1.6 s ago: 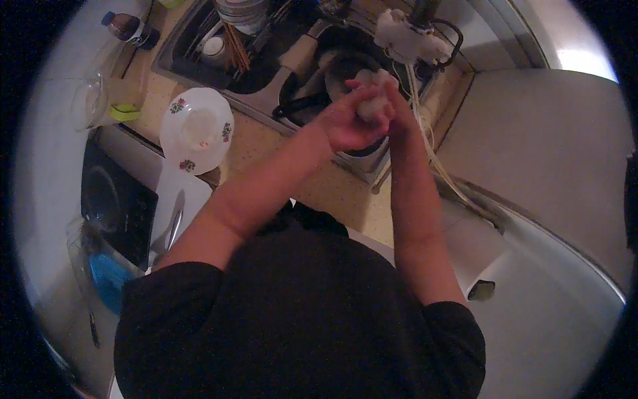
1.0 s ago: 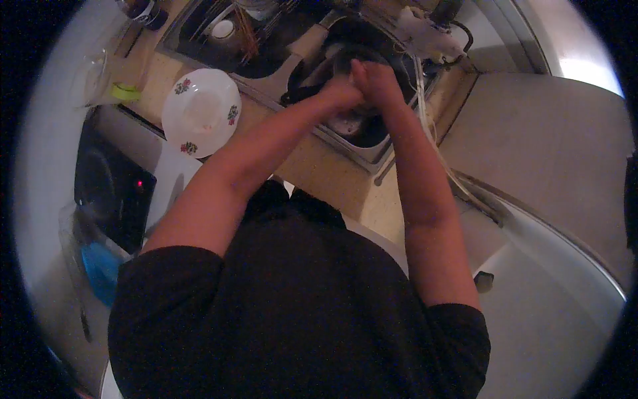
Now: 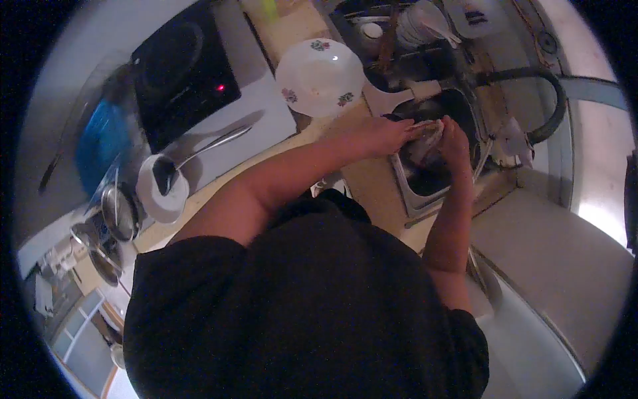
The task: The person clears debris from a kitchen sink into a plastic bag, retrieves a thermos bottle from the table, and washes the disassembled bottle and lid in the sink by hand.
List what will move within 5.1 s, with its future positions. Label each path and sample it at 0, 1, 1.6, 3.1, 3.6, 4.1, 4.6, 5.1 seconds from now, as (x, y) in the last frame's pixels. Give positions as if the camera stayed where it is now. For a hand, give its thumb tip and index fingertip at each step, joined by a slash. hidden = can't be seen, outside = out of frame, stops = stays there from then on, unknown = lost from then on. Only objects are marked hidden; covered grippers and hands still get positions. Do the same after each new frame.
white dishcloth with red trim: (426, 141) (383, 108) (347, 134) hidden hidden hidden hidden hidden
left hand: (411, 140)/(411, 130) (356, 131)/(340, 102) (331, 105)/(345, 107) (170, 296)/(165, 284) (151, 332)/(148, 327) (161, 349)/(164, 348) (182, 380)/(186, 370) (187, 377)/(188, 372)
right hand: (442, 119)/(440, 118) (437, 89)/(409, 85) (339, 109)/(334, 99) (160, 286)/(157, 284) (143, 326)/(144, 326) (138, 348)/(141, 349) (150, 357)/(152, 359) (166, 368)/(165, 365)

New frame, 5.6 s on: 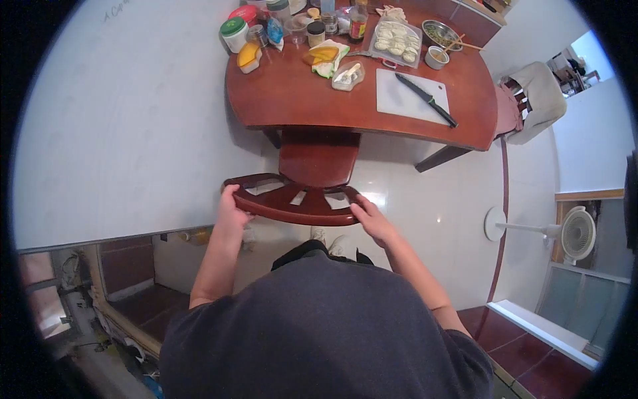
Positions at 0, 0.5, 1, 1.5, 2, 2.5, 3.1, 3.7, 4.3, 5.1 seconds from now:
dark red wooden chair: (307, 183) (286, 183) (294, 177) stops
clear plastic bottle: (280, 15) (280, 15) (280, 15) (280, 15) (285, 8) outside (410, 32) (379, 114) (277, 349) (160, 341)
green bottle lid with gray handle: (278, 4) (278, 4) (278, 4) (278, 4) outside outside (386, 3) (383, 75) (220, 351) (122, 299)
left hand: (239, 185)/(247, 184) (203, 168)/(205, 169) (278, 97)/(263, 92) (291, 4)/outside (288, 1)/outside outside outside (404, 127)/(359, 103) (267, 389)/(272, 344) (150, 350)/(148, 342)
right hand: (353, 206)/(357, 195) (372, 176)/(366, 168) (425, 126)/(417, 122) (421, 88)/(416, 87) (411, 75)/(407, 75) (408, 68)/(404, 68) (415, 36)/(402, 5) (398, 89)/(358, 60) (217, 358)/(192, 344) (110, 284)/(119, 305)

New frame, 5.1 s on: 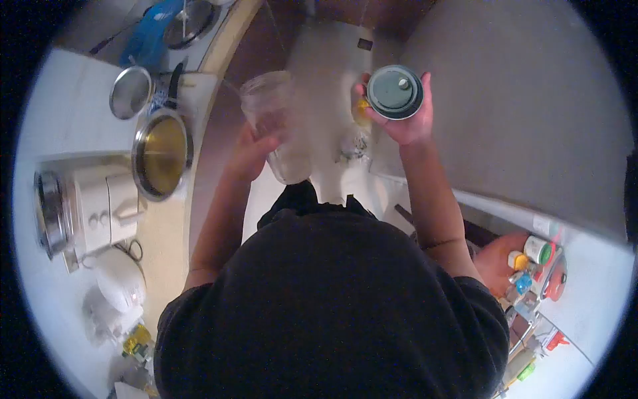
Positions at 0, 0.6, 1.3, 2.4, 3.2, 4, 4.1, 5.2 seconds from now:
clear plastic bottle: (278, 126) outside outside outside outside outside outside outside
green bottle lid with gray handle: (395, 92) outside outside outside stops
left hand: (275, 142)/(280, 107) outside outside outside outside outside outside outside
right hand: (429, 76)/(381, 69) outside outside outside outside outside outside outside

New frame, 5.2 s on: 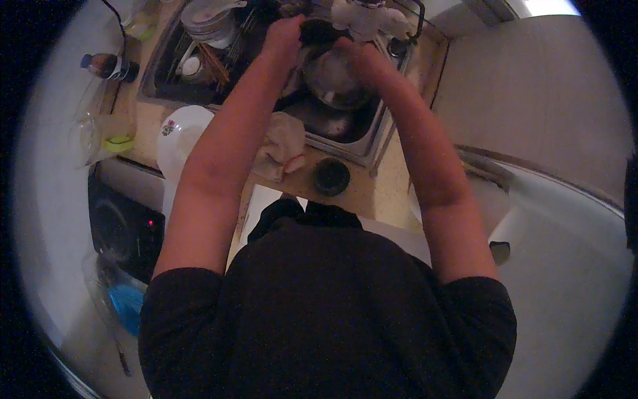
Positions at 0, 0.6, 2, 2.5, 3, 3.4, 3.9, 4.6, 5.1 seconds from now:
clear plastic bottle: (341, 76) (329, 81) (290, 75) (291, 81) (289, 80) (300, 76) (322, 90) (310, 99) (306, 88)
left hand: (305, 26)/(301, 21) (295, 77)/(314, 80) (245, 64)/(257, 59) (248, 74)/(254, 69) (247, 71)/(250, 62) (264, 73)/(283, 70) (296, 94)/(313, 87) (277, 91)/(292, 94) (265, 77)/(278, 77)
right hand: (350, 60)/(339, 43) (355, 57)/(349, 53) (318, 68)/(303, 64) (320, 79)/(311, 80) (331, 67)/(326, 72) (319, 61)/(336, 41) (345, 62)/(346, 58) (315, 84)/(315, 70) (338, 79)/(330, 74)

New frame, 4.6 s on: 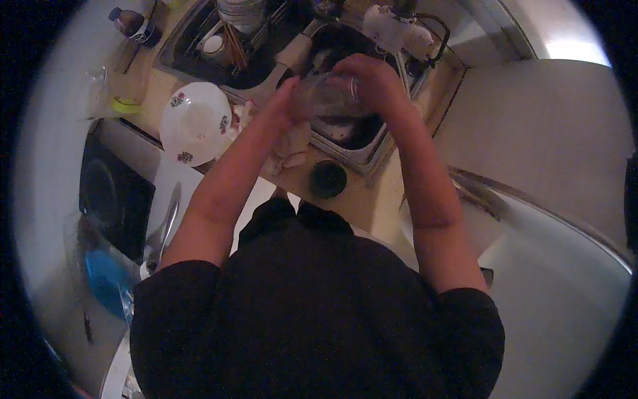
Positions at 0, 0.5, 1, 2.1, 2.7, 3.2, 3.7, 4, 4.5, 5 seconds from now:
clear plastic bottle: (328, 97) (327, 85) (319, 85) (272, 115) (311, 110) (330, 106) (343, 93) (337, 94) (368, 61) (366, 53)
green bottle lid with gray handle: (327, 179) (327, 179) (328, 181) (294, 90) (347, 94) (375, 92) (396, 81) (386, 76) (426, 61) (376, 91)
left hand: (296, 83)/(309, 90) (288, 67)/(301, 70) (280, 81)/(299, 80) (250, 104)/(275, 100) (296, 102)/(320, 106) (305, 100)/(316, 92) (303, 78)/(313, 78) (307, 90)/(323, 95) (322, 44)/(329, 50) (379, 44)/(358, 6)
right hand: (338, 82)/(341, 69) (361, 82)/(353, 76) (331, 197)/(332, 158) (300, 119)/(271, 60) (337, 119)/(349, 66) (356, 114)/(384, 74) (366, 81)/(396, 47) (372, 99)/(405, 68) (426, 57)/(426, 47) (392, 64)/(380, 64)

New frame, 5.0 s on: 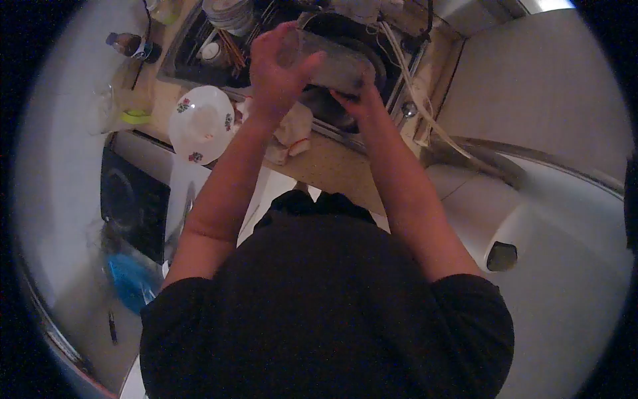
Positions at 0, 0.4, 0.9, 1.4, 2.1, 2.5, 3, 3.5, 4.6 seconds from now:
clear plastic bottle: (325, 63) (322, 61) (319, 59) (332, 63) (346, 55) (352, 61) (347, 56) (348, 57) (346, 52)
green bottle lid with gray handle: (355, 93) (362, 79) (332, 149) (328, 144) stops
left hand: (320, 57)/(293, 26) (313, 61)/(286, 31) (270, 65)/(288, 65) (289, 67)/(299, 65) (312, 23)/(319, 9) (367, 26)/(371, 23) (337, 40)/(336, 36) (330, 40)/(331, 35) (323, 28)/(345, 26)
right hand: (361, 66)/(354, 67) (348, 85)/(371, 69) (333, 163)/(326, 132) (361, 77)/(383, 58) (352, 48)/(357, 47) (348, 59)/(350, 52) (339, 20)/(343, 9) (345, 30)/(340, 27) (351, 39)/(336, 36)

